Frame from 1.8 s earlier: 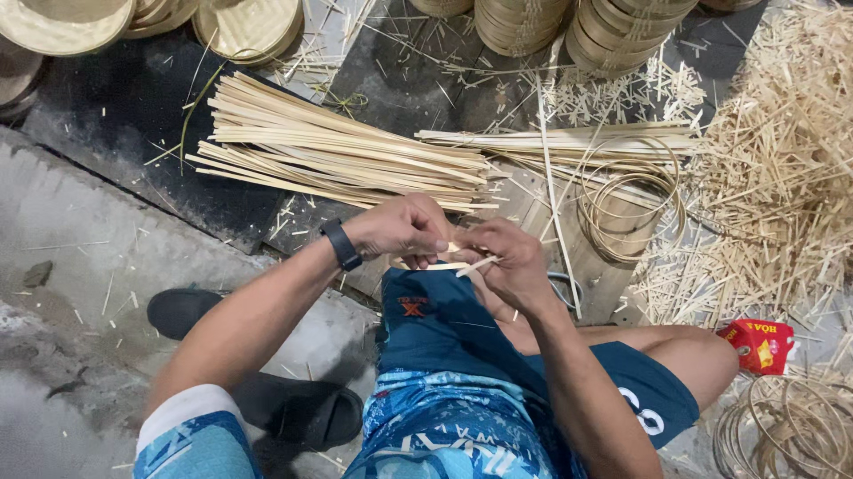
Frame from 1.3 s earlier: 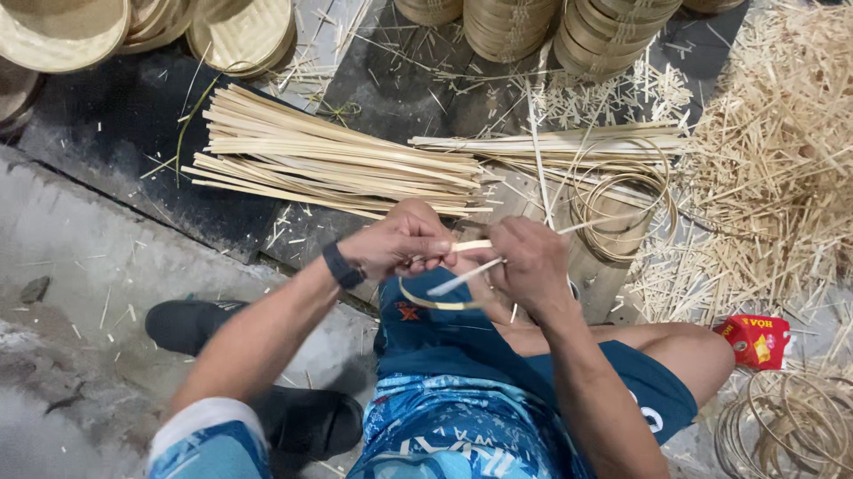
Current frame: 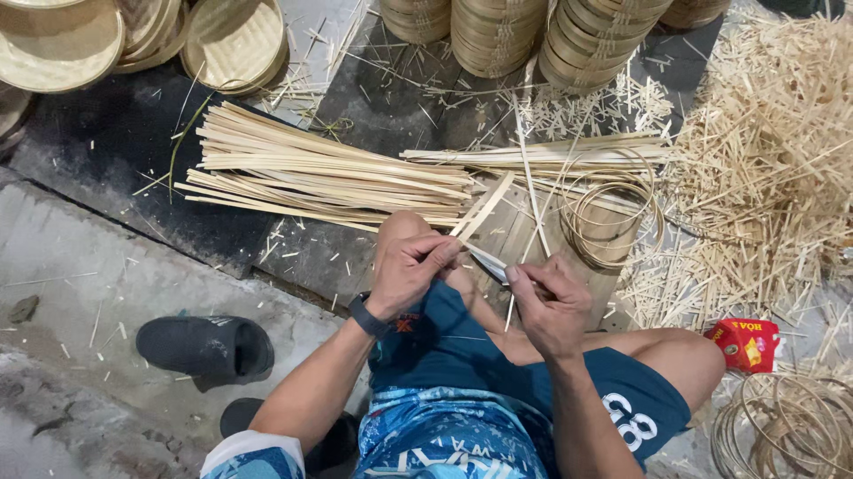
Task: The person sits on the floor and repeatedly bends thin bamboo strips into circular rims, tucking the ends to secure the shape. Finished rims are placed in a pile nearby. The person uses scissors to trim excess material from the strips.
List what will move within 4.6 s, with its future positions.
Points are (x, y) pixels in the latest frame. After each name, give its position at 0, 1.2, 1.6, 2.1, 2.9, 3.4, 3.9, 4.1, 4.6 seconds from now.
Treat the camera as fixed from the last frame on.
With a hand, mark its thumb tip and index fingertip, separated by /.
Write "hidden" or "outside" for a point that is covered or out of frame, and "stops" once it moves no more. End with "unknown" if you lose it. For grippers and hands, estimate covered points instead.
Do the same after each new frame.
flat bamboo strip: (480, 213) (477, 242) (540, 292) (472, 237) (484, 228) (554, 307) (508, 241) (526, 249) (511, 329)
thin bamboo binding strip: (486, 257) hidden hidden hidden hidden hidden hidden hidden (498, 313)
left hand: (452, 247)/(462, 247) (466, 266)/(473, 260) (513, 316)/(513, 328) (470, 287)/(489, 279) (473, 290)/(481, 282) (509, 316)/(505, 328) (480, 273)/(491, 254) (489, 273)/(491, 254) (462, 281)/(466, 279)
right hand: (513, 271)/(517, 264) (482, 294)/(480, 284) (483, 263)/(481, 267) (483, 306)/(481, 289) (490, 299)/(492, 286) (492, 262)/(478, 270) (491, 287)/(485, 280) (491, 275)/(479, 259) (479, 285)/(477, 273)

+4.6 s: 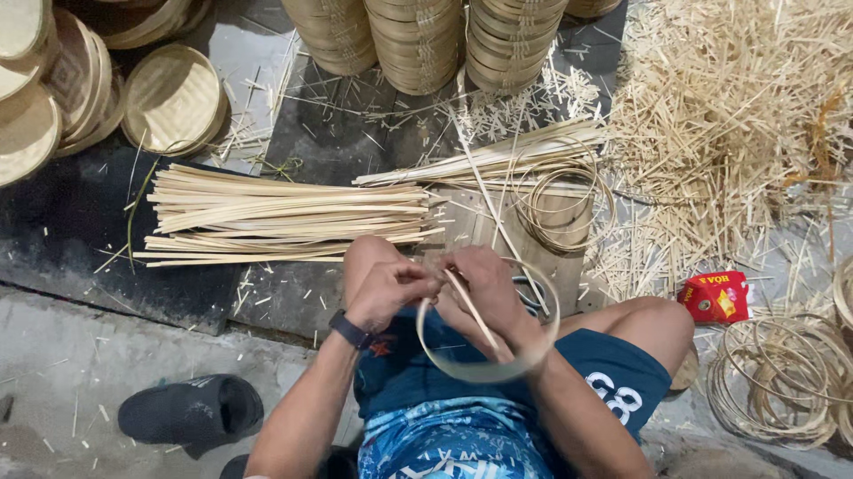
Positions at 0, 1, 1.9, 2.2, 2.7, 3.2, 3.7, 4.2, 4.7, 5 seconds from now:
flat bamboo strip: (486, 319) (444, 336) (446, 285) (410, 217) (427, 267) (461, 371) (455, 341) (464, 329) (550, 200) (550, 200)
thin bamboo binding strip: (469, 306) (402, 266) (424, 312) (428, 310) (423, 321) (418, 331) hidden hidden hidden hidden
left hand: (434, 284)/(438, 282) (440, 270)/(432, 287) (413, 283)/(423, 271) (416, 282)/(417, 276) (403, 270)/(408, 272) (438, 259)/(453, 310) (444, 264)/(438, 282) (449, 258)/(442, 281) (325, 240)/(329, 246) (344, 235)/(340, 233)
right hand: (446, 283)/(442, 272) (461, 284)/(461, 272) (422, 342)/(443, 359) (421, 352)/(449, 366) (504, 289)/(494, 271) (454, 322)/(459, 315) (482, 282)/(482, 289) (510, 274)/(500, 289) (537, 278)/(528, 288) (508, 298)/(501, 302)

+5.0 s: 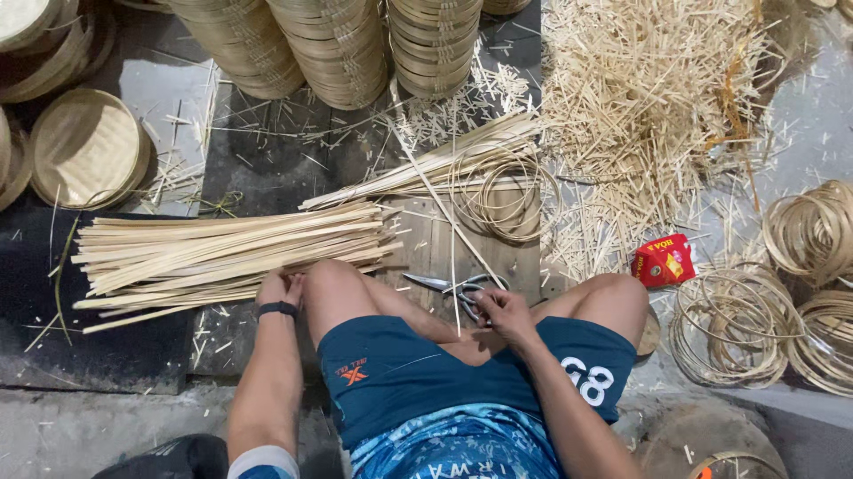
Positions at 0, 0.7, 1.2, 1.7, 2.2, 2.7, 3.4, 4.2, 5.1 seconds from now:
flat bamboo strip: hidden (290, 265) (249, 305) (325, 314) (364, 331) (357, 330) (354, 329) (358, 236) (385, 218)
thin bamboo binding strip: hidden hidden hidden hidden hidden hidden (383, 323) (399, 251) (395, 265)
left hand: (304, 261)/(300, 259) (295, 253)/(286, 252) (328, 300)/(315, 295) (88, 351)/(106, 328) (279, 305)/(284, 323) (280, 296)/(297, 308) (344, 314)/(344, 323) (294, 244)/(313, 251) (370, 268)/(378, 263)
right hand: (478, 297)/(472, 302) (461, 294)/(452, 297) (468, 263)/(468, 271) (496, 238)/(497, 239) (420, 262)/(431, 281) (386, 258)/(392, 252) (360, 314)/(360, 301) (422, 254)/(421, 253) (414, 271)/(418, 271)

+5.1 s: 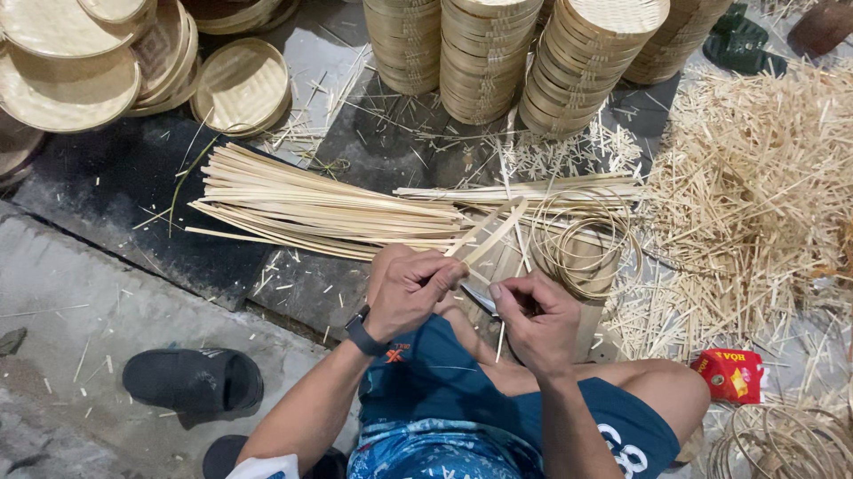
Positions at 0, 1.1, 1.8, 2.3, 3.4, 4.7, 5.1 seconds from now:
flat bamboo strip: (486, 233) (525, 293) (471, 291) (540, 324) (503, 377) (475, 350) (494, 368)
thin bamboo binding strip: (480, 278) hidden hidden (506, 316) hidden hidden hidden
left hand: (457, 272)/(464, 271) (479, 305)/(481, 317) (484, 315)/(488, 309) (500, 334)/(505, 341) (479, 314)/(480, 310) (501, 295)/(497, 303) (487, 295)/(478, 301)
right hand: (496, 289)/(499, 291) (509, 318)/(509, 314) (490, 332)/(492, 320) (494, 298)/(496, 314) (493, 318)/(500, 311) (513, 306)/(520, 299) (508, 312)/(512, 303)

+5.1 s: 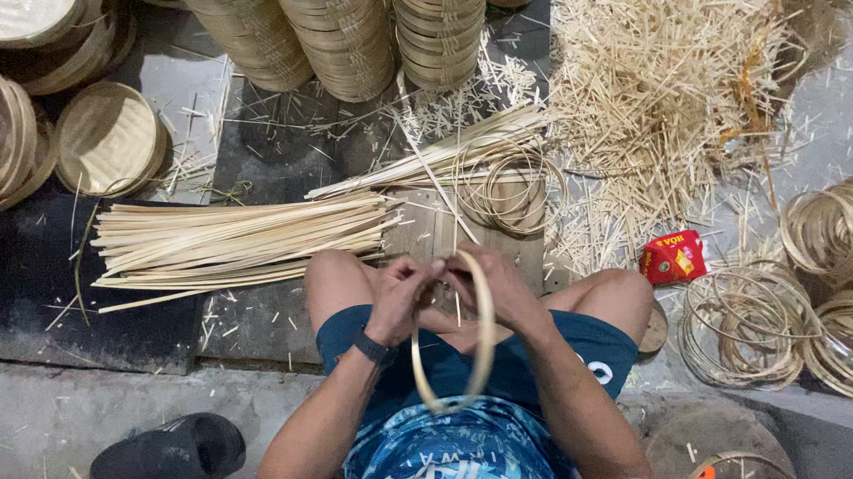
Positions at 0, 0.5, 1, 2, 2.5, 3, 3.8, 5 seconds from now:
flat bamboo strip: (453, 333) (418, 278) (408, 282) (345, 243) (414, 251) (419, 256) (426, 315) (494, 153)
metal scissors: (486, 292) (486, 292) (486, 292) (502, 332) (471, 327) (467, 331) (452, 256) (452, 256)
thin bamboo binding strip: hidden (394, 277) (400, 297) (339, 258) (420, 255) (418, 261) hidden hidden
left hand: (427, 265)/(421, 274) (394, 293)/(395, 286) (381, 287)/(383, 274) (329, 265)/(333, 256) (396, 274)/(399, 266) (397, 275)/(402, 269) (367, 262)/(379, 264) (303, 256)/(310, 263)
right hand: (449, 276)/(451, 265) (399, 286)/(401, 303) (431, 308)/(433, 314) (505, 364)/(494, 350) (463, 348)/(489, 334) (471, 346)/(483, 334) (506, 231)/(502, 214) (513, 237)/(516, 241)

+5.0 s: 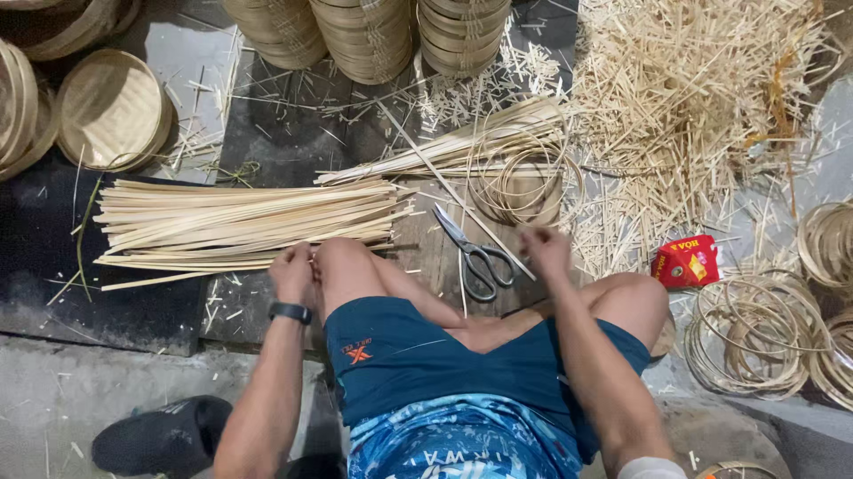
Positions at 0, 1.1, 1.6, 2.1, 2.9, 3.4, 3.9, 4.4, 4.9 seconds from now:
flat bamboo strip: hidden hidden (276, 258) (244, 267) (361, 300) (359, 300) (354, 306) (364, 300) (387, 244)
thin bamboo binding strip: (464, 239) (660, 292) hidden hidden hidden hidden hidden hidden hidden
long straight bamboo strip: hidden hidden (254, 265) (299, 261) (252, 252) stops
left hand: (306, 241)/(313, 248) (300, 242)/(306, 243) (312, 249)/(320, 255) (299, 254)/(300, 251) (295, 270)/(310, 278) (340, 271)/(335, 289) (365, 275)/(374, 283) (371, 280)/(374, 288) (367, 269)/(376, 273)
right hand: (521, 229)/(523, 232) (671, 276)/(667, 265) (468, 271)/(471, 257) (441, 243)/(440, 242) (409, 250)/(398, 229) (400, 265)/(379, 261) (387, 284)/(364, 283) (384, 285)/(376, 270) (408, 264)/(394, 254)

